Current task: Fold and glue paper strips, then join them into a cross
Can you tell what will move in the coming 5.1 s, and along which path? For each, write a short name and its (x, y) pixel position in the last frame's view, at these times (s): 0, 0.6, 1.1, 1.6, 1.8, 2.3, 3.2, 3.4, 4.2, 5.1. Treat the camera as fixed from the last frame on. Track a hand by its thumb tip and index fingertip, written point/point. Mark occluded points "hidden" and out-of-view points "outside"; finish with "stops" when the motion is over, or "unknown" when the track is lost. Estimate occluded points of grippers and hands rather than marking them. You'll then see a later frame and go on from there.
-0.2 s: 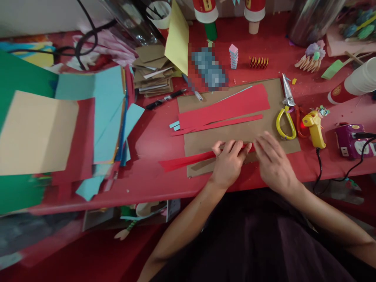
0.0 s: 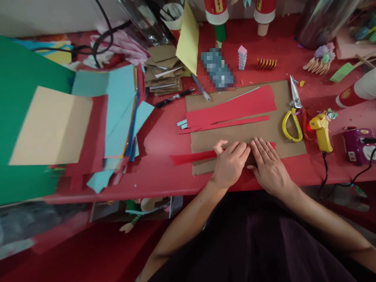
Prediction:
wide red paper strip: (220, 154) (228, 151) (227, 151) (227, 151) (231, 151) (230, 150) (226, 149) (226, 149) (219, 147) (217, 148)
left hand: (244, 151)/(250, 151) (208, 152)/(218, 153) (182, 151)/(190, 150) (166, 158)/(173, 142) (206, 170)/(210, 150) (235, 171)/(233, 153) (205, 151)/(209, 150) (203, 150)/(208, 149) (196, 148)/(204, 141) (181, 151)/(191, 146)
right hand: (249, 163)/(246, 143) (247, 164)/(245, 145) (247, 163)/(245, 144) (248, 163)/(243, 147) (248, 163)/(243, 147) (232, 169)/(226, 146) (224, 149)/(217, 149) (222, 148)/(215, 149) (221, 148)/(209, 147) (237, 150)/(228, 146)

